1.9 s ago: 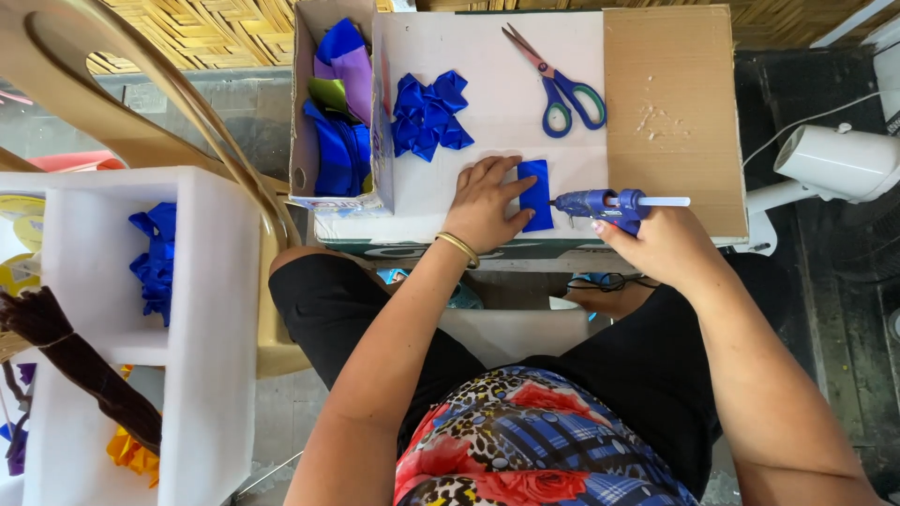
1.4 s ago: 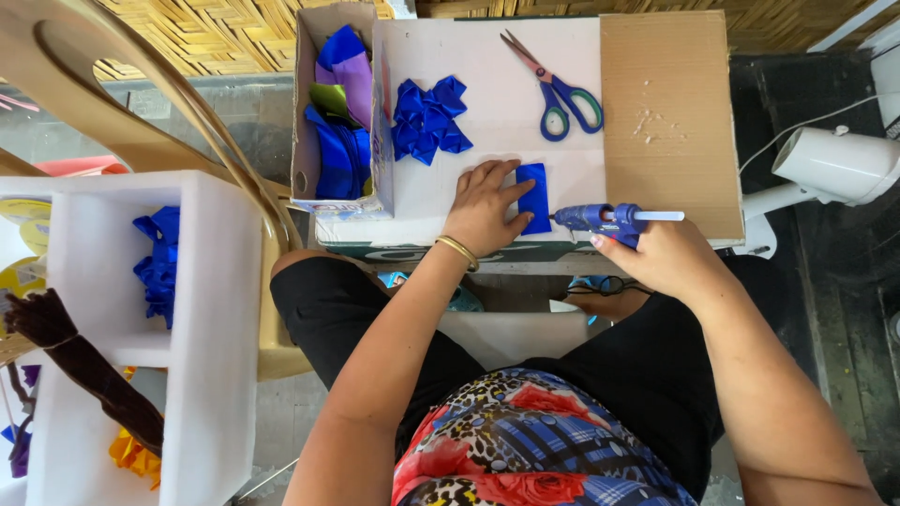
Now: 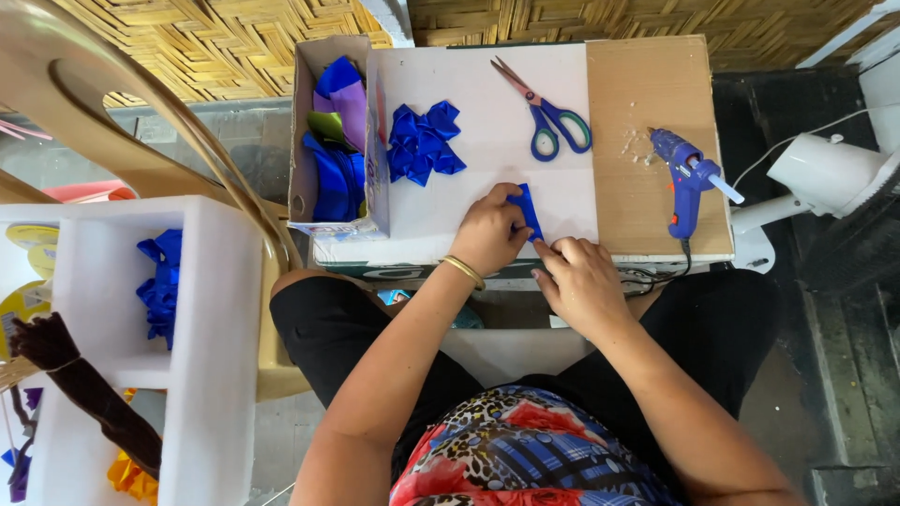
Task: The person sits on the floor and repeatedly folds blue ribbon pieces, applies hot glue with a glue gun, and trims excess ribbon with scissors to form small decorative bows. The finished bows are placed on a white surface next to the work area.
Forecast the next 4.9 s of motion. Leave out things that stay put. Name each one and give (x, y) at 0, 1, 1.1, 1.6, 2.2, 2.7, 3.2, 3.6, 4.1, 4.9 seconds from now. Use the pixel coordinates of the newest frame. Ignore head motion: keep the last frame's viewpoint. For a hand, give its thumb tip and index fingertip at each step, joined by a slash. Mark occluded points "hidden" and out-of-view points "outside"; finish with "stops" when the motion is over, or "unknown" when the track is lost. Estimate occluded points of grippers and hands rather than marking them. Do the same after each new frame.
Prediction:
left hand: (527, 232)/(517, 228) (521, 230)/(509, 212) (521, 229)/(508, 208) (521, 230)/(514, 183) (523, 230)/(527, 208) stops
right hand: (537, 272)/(538, 251) (543, 260)/(539, 226) (557, 225)/(556, 194) (539, 196)/(535, 187) (549, 203)/(545, 207) (553, 225)/(543, 211) (536, 257)/(536, 253) (536, 235)/(543, 232) (534, 244)/(536, 238) (543, 210)/(547, 204)

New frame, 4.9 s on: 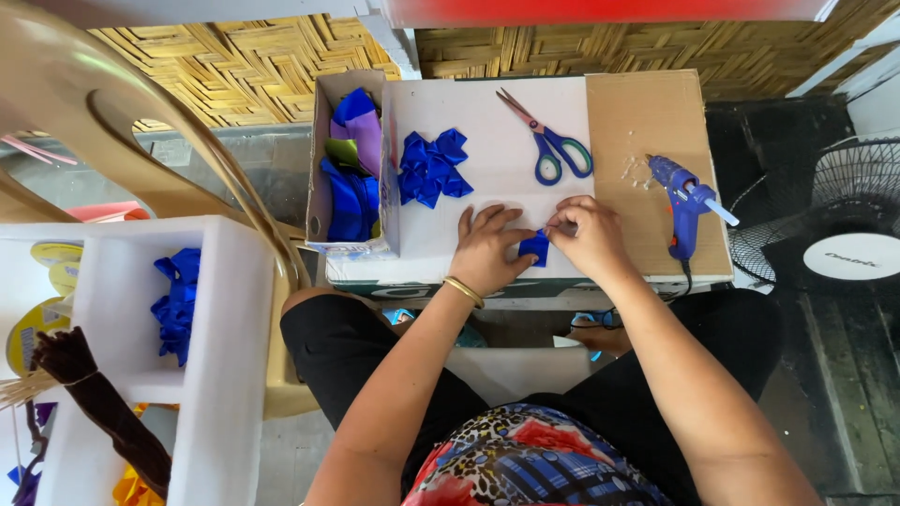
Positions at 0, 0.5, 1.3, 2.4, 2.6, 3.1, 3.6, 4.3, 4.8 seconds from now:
blue-handled scissors: (546, 138) (546, 138) (546, 138) (546, 138) (546, 138) (546, 138) (546, 138) (581, 208) (588, 342)
blue ribbon piece: (534, 249) (533, 250) (539, 245) (579, 384) (579, 382) (578, 378) (507, 318) (513, 322) (550, 340)
left hand: (529, 260)/(533, 234) (531, 260)/(530, 238) (535, 241)/(537, 230) (579, 367)/(571, 371) (580, 363)/(572, 364) (573, 376)/(574, 360) (488, 322)/(491, 316) (493, 328)/(497, 322) (532, 361)/(533, 355)
right hand: (547, 233)/(551, 227) (549, 249)/(545, 243) (559, 258)/(548, 251) (577, 373)/(583, 382) (580, 371)/(593, 382) (586, 374)/(590, 380) (610, 238)/(605, 245) (586, 255)/(576, 252) (586, 414)/(625, 327)

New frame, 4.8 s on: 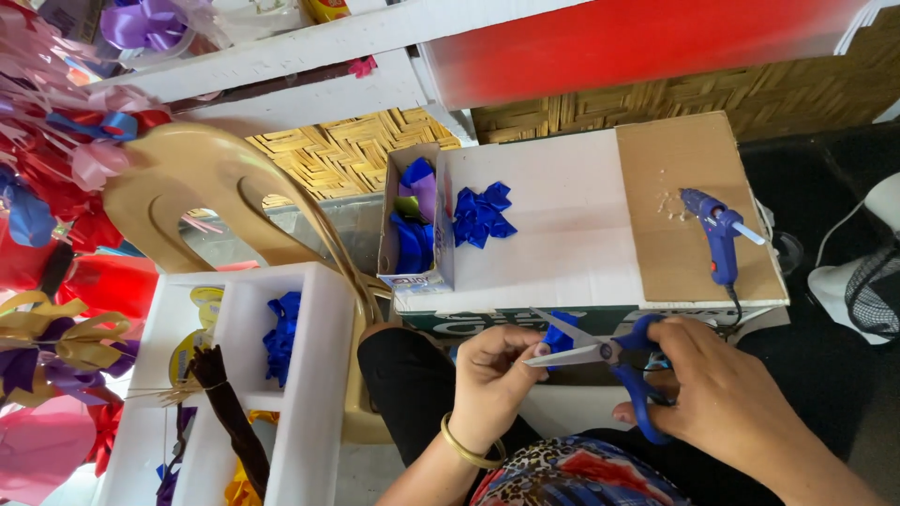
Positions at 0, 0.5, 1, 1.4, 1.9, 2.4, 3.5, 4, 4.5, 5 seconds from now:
blue hot glue gun: (719, 225) (719, 225) (719, 225) (719, 225) (719, 225) (719, 225) (719, 225) (719, 225) (718, 225) (653, 250)
blue-handled scissors: (616, 353) (611, 361) (611, 364) (672, 314) (613, 200) (595, 184) stops
blue ribbon piece: (560, 333) (564, 340) (568, 340) (564, 338) (545, 330) (542, 321) hidden hidden hidden hidden
left hand: (543, 349)/(548, 347) (551, 354)/(551, 355) (547, 354)/(549, 351) (543, 345)/(547, 344) (529, 331)/(534, 332) (530, 321)/(530, 323) (424, 235)/(413, 244) (417, 242)/(408, 240) (552, 279)/(564, 274) (567, 284)/(568, 263)
right hand: (618, 420)/(652, 339) (614, 425)/(643, 356) (612, 425)/(652, 373) (652, 370)/(664, 345) (616, 229)/(640, 245) (553, 300)/(536, 271) (574, 266)/(584, 277) (736, 362)/(726, 329) (684, 255)/(718, 258) (639, 267)/(651, 273)

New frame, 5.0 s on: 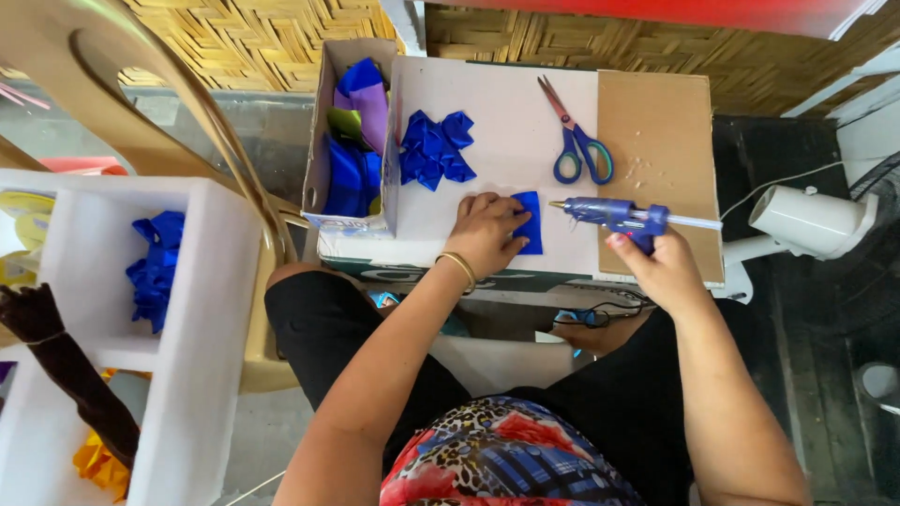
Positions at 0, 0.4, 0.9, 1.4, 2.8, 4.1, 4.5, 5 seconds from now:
blue hot glue gun: (626, 219) (606, 219) (610, 221) (599, 218) (599, 246) (693, 183) stops
right hand: (609, 236)/(618, 243) (594, 237)/(613, 243) (600, 241)/(619, 245) (588, 237)/(612, 239) (590, 267)/(613, 270) (543, 286)/(541, 257) (537, 286)/(541, 250) (531, 284)/(540, 252)

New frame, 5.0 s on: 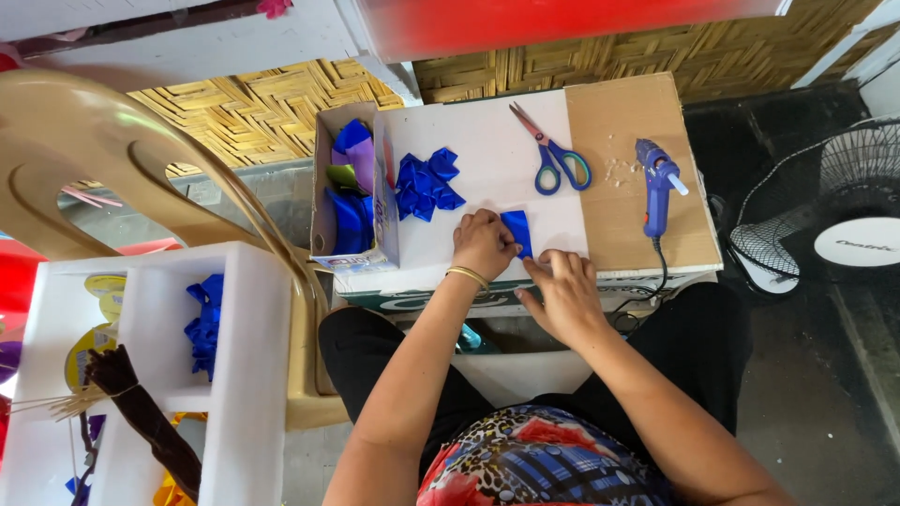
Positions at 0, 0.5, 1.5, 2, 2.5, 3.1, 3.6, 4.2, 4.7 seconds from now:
blue ribbon piece: (516, 232) (522, 236) (522, 246) stops
right hand: (523, 294)/(527, 264) (524, 216)/(518, 201) (540, 229)/(532, 231) (538, 284)/(531, 262) (532, 279)/(533, 275) (529, 258)/(533, 254) (544, 237)/(541, 229) (534, 243)/(534, 237) (541, 254)/(535, 252)

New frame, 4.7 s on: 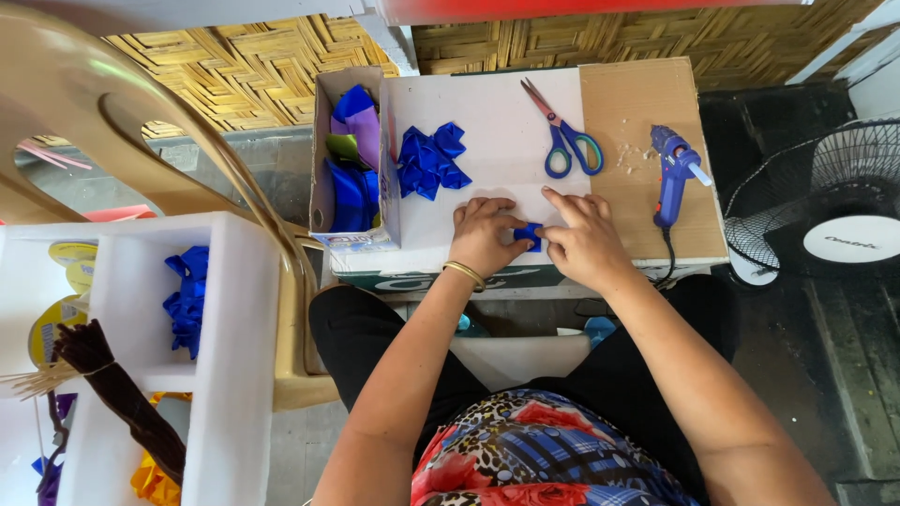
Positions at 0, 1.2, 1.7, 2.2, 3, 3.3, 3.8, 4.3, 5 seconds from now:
blue hot glue gun: (675, 164) (675, 164) (675, 164) (675, 164) (675, 164) (675, 164) (675, 164) (680, 164) (600, 227)
blue ribbon piece: (529, 236) (597, 341) (610, 371) (566, 339) (446, 136) hidden hidden hidden hidden
blue ribbon piece: hidden hidden hidden hidden hidden hidden (522, 214) (529, 238) (532, 237)
left hand: (528, 245)/(523, 227) (587, 338)/(585, 334) (612, 361)/(602, 359) (561, 331)/(559, 326) (359, 189)/(353, 195) (350, 193)/(347, 195) (508, 230)/(522, 227) (523, 251)/(526, 235) (527, 253)/(528, 225)
right hand: (550, 241)/(543, 238) (594, 355)/(579, 333) (615, 365)/(614, 369) (569, 334)/(561, 323) (442, 154)/(449, 140) (499, 188)/(497, 177) (727, 222)/(745, 207) (664, 185)/(670, 183) (589, 245)/(611, 240)

